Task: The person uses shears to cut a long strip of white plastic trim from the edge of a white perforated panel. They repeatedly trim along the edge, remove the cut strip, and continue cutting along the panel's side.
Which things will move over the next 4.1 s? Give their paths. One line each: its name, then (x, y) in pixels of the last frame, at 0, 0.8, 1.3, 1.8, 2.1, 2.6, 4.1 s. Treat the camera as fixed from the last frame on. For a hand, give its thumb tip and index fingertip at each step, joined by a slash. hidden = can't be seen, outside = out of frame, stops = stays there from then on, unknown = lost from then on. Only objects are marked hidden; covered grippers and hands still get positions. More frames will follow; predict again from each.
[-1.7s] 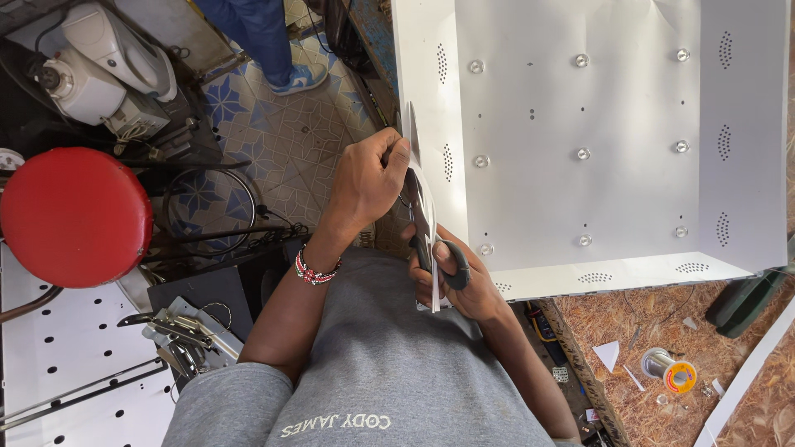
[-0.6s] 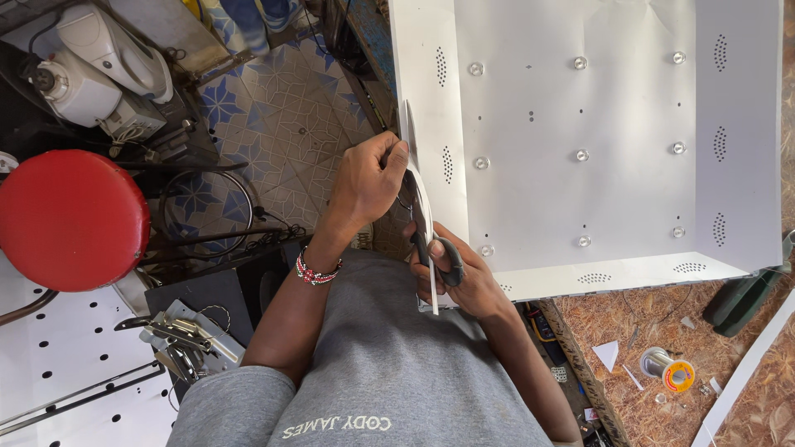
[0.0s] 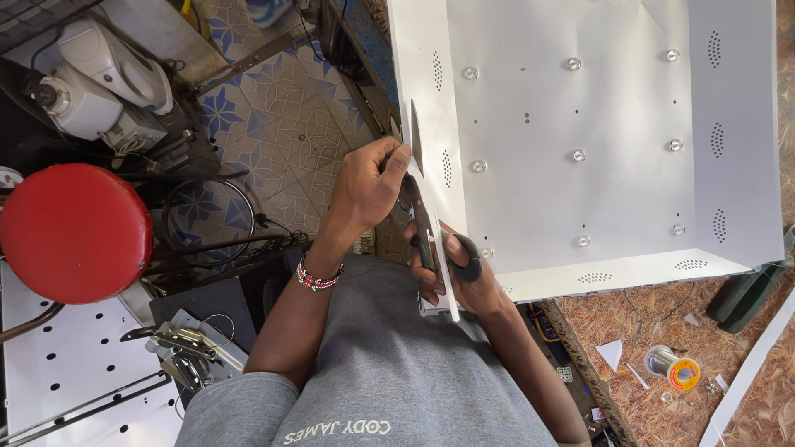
black-handled metal shears: (417, 199) (429, 188) (427, 181) (420, 186) (422, 177) (418, 182) (421, 168)
left hand: (401, 143)/(401, 176) (412, 139)/(413, 172) (411, 140)/(412, 171) (408, 140)/(409, 174) (411, 140)/(409, 173) (408, 140)/(408, 174) (405, 108)/(402, 135)
right hand: (447, 237)/(405, 230) (469, 231)/(412, 220) (456, 228)/(413, 208) (448, 228)/(411, 217) (450, 217)/(410, 209) (441, 227)/(408, 215) (452, 203)/(407, 203)

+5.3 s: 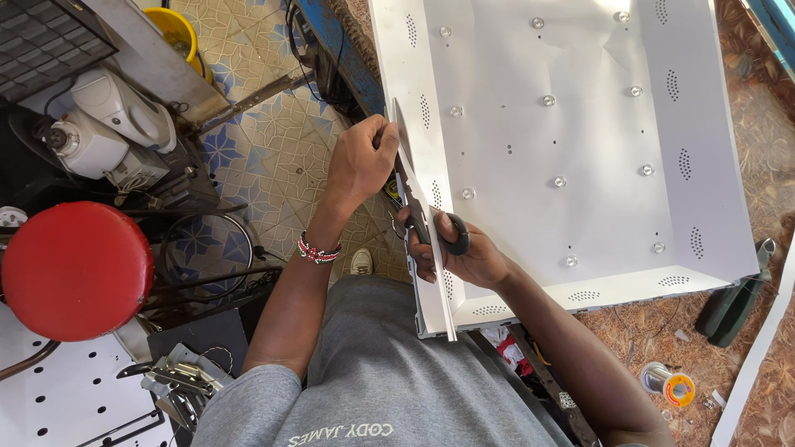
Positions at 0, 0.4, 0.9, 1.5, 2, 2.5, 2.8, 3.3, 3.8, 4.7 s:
black-handled metal shears: (411, 189) (412, 179) (417, 165) (416, 181) (410, 176) (407, 177) (412, 179) (470, 258) (460, 272) (502, 267)
long white plastic trim strip: (431, 232) (429, 228) (420, 233) (423, 229) (426, 231) (432, 234) (436, 226) (402, 263) (408, 277) (395, 248)
left hand: (386, 120)/(390, 149) (388, 121)/(390, 150) (390, 113)/(389, 142) (384, 109)/(392, 132) (386, 106)/(393, 133) (383, 109)/(392, 130) (388, 108)/(391, 133) (390, 162)/(382, 167) (397, 209)/(385, 187) (393, 212)/(394, 210)
right hand: (439, 213)/(398, 219) (443, 202)/(402, 210) (439, 196)/(412, 212) (439, 193)/(433, 247) (434, 200)/(401, 230) (431, 206)/(395, 208) (440, 207)/(399, 209) (473, 315)/(451, 276) (452, 332)/(452, 279) (486, 317)/(481, 273)

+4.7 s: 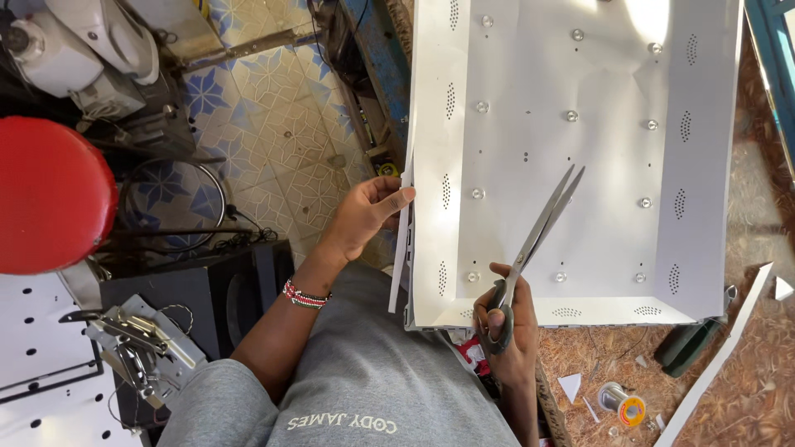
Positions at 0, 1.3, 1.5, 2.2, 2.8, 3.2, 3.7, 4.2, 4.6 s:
black-handled metal shears: (517, 267) (488, 264) (491, 273) (467, 260) (490, 271) (516, 301) (487, 278) (492, 273) (483, 262)
long white plastic trim strip: (402, 230) (388, 172) (388, 172) (388, 172) (391, 173) (391, 164) (398, 152) (379, 179) (379, 179)
left hand: (411, 192)/(409, 190) (412, 209)/(409, 212) (373, 213)/(378, 216) (183, 287)/(207, 280) (347, 218)/(366, 225) (410, 215)/(403, 237) (418, 215)/(409, 228) (191, 163)/(246, 178) outside/(20, 277)
right hand: (496, 314)/(490, 269) (472, 311)/(465, 263) (480, 320)/(477, 262) (466, 287)/(458, 250) (486, 330)/(476, 270) (462, 366)/(481, 292) (476, 331)/(458, 276) (485, 330)/(462, 276) (485, 321)/(454, 265)

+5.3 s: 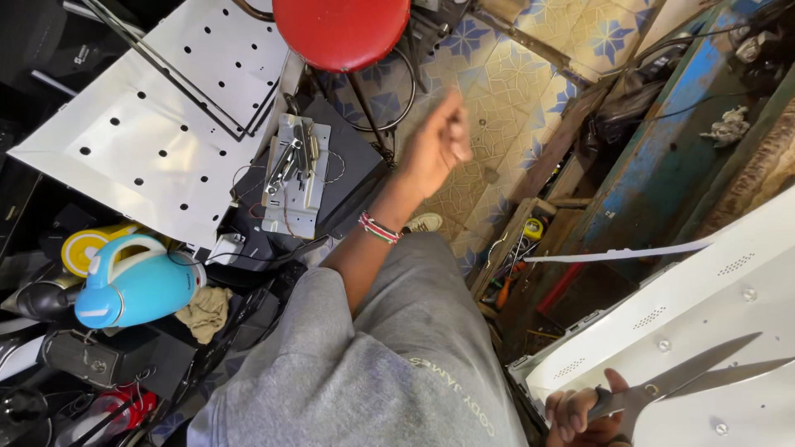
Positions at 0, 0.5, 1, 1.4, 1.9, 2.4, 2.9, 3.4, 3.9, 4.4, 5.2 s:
black-handled metal shears: (648, 391) (644, 376) (646, 369) (657, 387) (654, 408) (650, 379) outside (762, 365) (667, 437) (590, 406) (613, 372)
long white plastic trim strip: (615, 255) (615, 255) (615, 255) (615, 255) (615, 255) (615, 255) (615, 255) (615, 255) (666, 258) (678, 260) (690, 266)
left hand: (453, 97)/(460, 117) (355, 83)/(391, 100) (263, 89)/(294, 88) (314, 77)/(338, 84) (435, 88)/(453, 109) (342, 94)/(361, 108) (429, 107)/(440, 125) (472, 124)/(473, 138) (629, 279)/(618, 283) (672, 298)/(641, 288) (692, 311)/(646, 306)
right hand: (627, 441)/(610, 376) (620, 421)/(605, 363) (617, 418)/(608, 355) (623, 440)/(614, 370) outside/(613, 383) (619, 429)/(607, 359) outside/(738, 290) outside/(671, 327) outside/(616, 401) outside/(551, 400) (622, 441)/(567, 355)

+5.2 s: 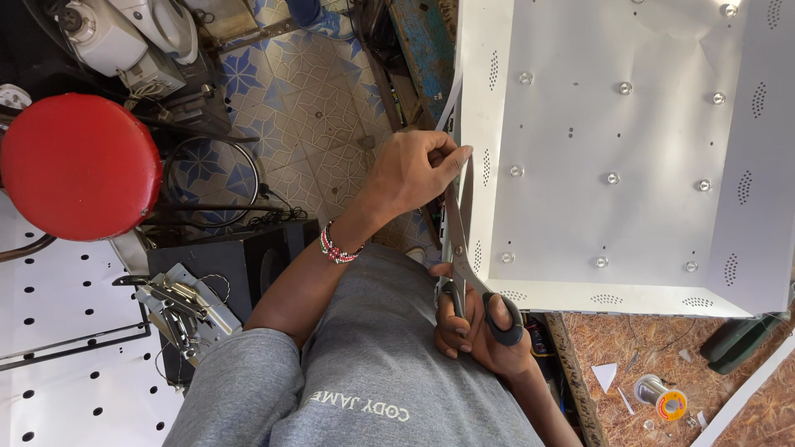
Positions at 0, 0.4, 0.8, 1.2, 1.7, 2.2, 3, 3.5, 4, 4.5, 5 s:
black-handled metal shears: (460, 252) (462, 248) (462, 247) (458, 249) (456, 250) (455, 246) (457, 242) (465, 240) (465, 232) stops
long white plastic trim strip: (446, 114) (446, 116) (446, 116) (446, 116) (442, 110) (441, 110) (441, 112) (448, 101) (453, 92) stops
left hand: (471, 149)/(451, 172) (466, 158)/(445, 180) (461, 155)/(441, 177) (459, 157)/(441, 177) (447, 145)/(437, 154) (445, 144)/(436, 152) (441, 136)/(433, 149) (462, 120)/(444, 137) (460, 119)/(445, 132) (460, 117)/(445, 130) (453, 102)/(448, 114)
right hand: (497, 301)/(433, 269) (503, 295)/(440, 272) (503, 295)/(446, 275) (489, 299)/(441, 276) (478, 298)/(439, 278) (481, 293)/(438, 274) (490, 287)/(439, 270) (501, 293)/(445, 265) (502, 284)/(447, 260) (495, 285)/(448, 263) (493, 276)/(443, 252)

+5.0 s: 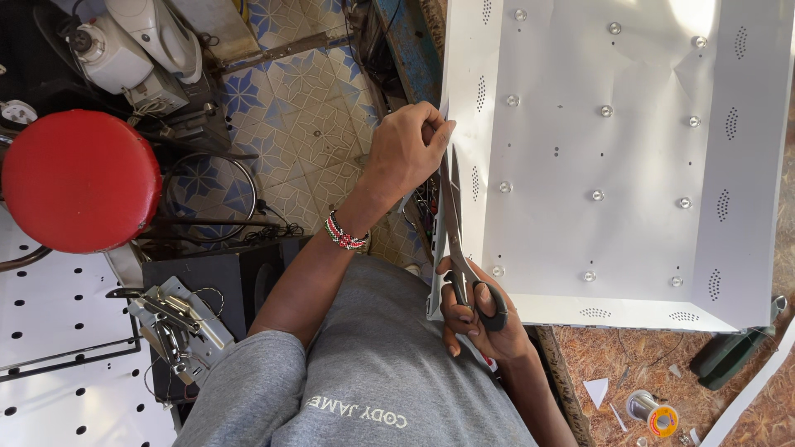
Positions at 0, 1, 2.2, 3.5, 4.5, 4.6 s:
black-handled metal shears: (453, 241) (457, 236) (482, 239) (454, 227) (465, 224) (464, 224)
long white plastic trim strip: (443, 112) (446, 109) (435, 124) (418, 183) (453, 121) (454, 121)
left hand: (445, 122)/(441, 133) (449, 116)/(443, 131) (443, 137)/(428, 154) (459, 111)/(449, 128) stops
right hand: (484, 286)/(435, 264) (487, 283)/(436, 263) (502, 293)/(458, 261) (491, 264)/(428, 248) (505, 268)/(443, 252) (504, 269)/(442, 252)

